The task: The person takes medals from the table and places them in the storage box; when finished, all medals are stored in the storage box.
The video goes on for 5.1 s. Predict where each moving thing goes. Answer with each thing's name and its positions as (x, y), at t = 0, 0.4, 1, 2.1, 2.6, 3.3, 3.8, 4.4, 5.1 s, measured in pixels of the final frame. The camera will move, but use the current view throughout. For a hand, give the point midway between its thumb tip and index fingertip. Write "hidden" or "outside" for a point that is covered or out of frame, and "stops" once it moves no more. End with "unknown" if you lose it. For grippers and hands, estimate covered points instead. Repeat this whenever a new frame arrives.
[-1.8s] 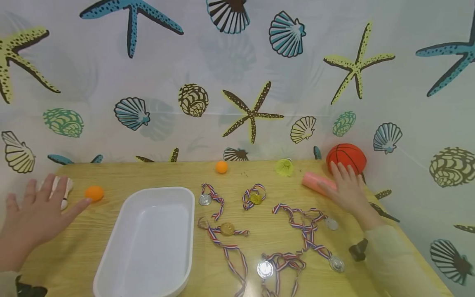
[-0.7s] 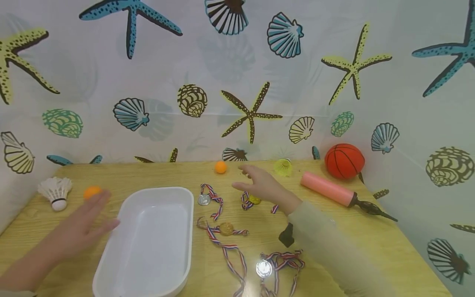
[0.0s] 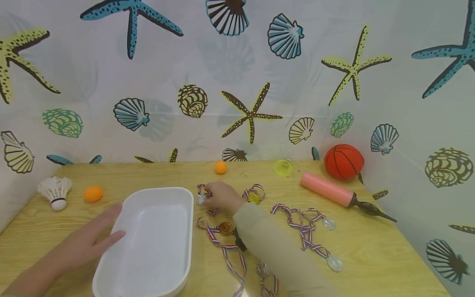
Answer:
silver medal with striped ribbon: (202, 200) (199, 202) (205, 204) (164, 185) (146, 217) (146, 229) stops
right hand: (195, 193) (193, 198) (200, 196) (166, 179) (151, 205) (151, 214) (153, 199) (218, 169) (242, 186)

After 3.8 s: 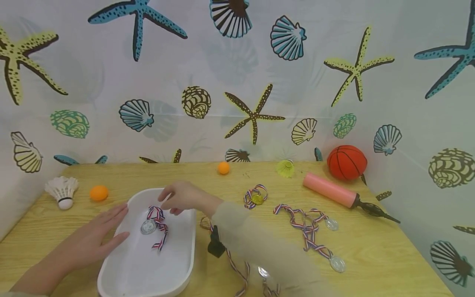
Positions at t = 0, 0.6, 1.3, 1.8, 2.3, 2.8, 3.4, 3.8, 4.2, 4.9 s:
gold medal with striped ribbon: (257, 199) (257, 199) (256, 198) (257, 197) (263, 185) (259, 164) (212, 173) (184, 199) (173, 212) (171, 223)
right hand: (158, 199) (221, 169) (245, 187) (243, 194) (250, 182) (247, 163) (205, 169) (180, 191) (171, 203) (171, 209)

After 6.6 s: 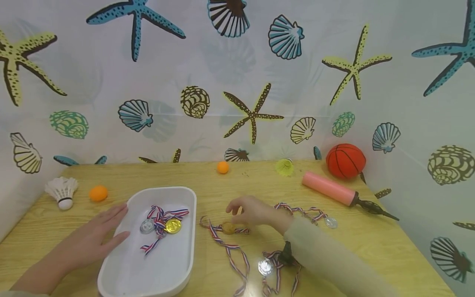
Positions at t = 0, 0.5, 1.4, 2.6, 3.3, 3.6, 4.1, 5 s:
bronze medal with striped ribbon: (228, 228) (228, 225) (231, 226) (231, 158) (159, 195) (147, 232) (145, 274) (139, 282)
right hand: (217, 209) (214, 220) (217, 220) (216, 156) (154, 188) (143, 219) (140, 259) (137, 265)

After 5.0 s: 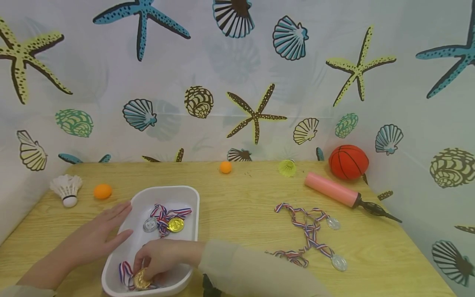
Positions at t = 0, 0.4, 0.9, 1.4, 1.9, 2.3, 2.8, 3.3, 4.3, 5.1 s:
silver medal with striped ribbon: (267, 266) (267, 266) (267, 266) (267, 266) (267, 266) (271, 267) (273, 254) (264, 204) (165, 125) (168, 240)
right hand: (140, 263) (144, 255) (178, 233) (237, 236) (253, 249) (255, 253) (259, 237) (254, 193) (170, 123) (168, 223)

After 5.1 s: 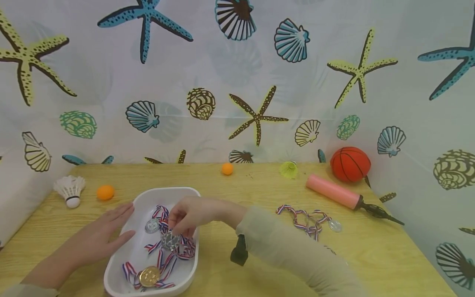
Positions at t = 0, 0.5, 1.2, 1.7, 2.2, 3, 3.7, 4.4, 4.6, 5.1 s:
silver medal with striped ribbon: (170, 241) (178, 271) (180, 275) stops
silver medal with striped ribbon: (335, 226) (335, 226) (335, 226) (335, 226) (335, 225) (334, 223) (334, 218) (333, 222) (335, 208) (324, 172)
right hand: (169, 224) (171, 248) (167, 247) (189, 208) (262, 200) (307, 211) (307, 214) (310, 208) (312, 196) (305, 163)

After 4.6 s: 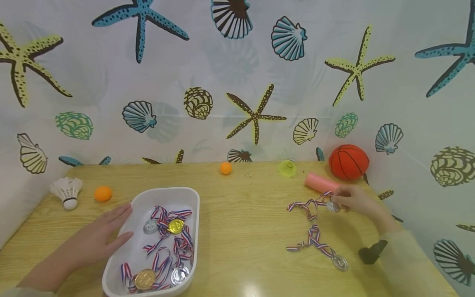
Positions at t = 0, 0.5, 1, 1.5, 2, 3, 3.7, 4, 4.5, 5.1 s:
silver medal with striped ribbon: (333, 206) (322, 170) (277, 154) (208, 163) (174, 217) (171, 254) stops
right hand: (310, 195) (303, 161) (264, 146) (200, 153) (168, 200) (162, 236) (208, 202) (248, 208) (299, 229) (312, 248)

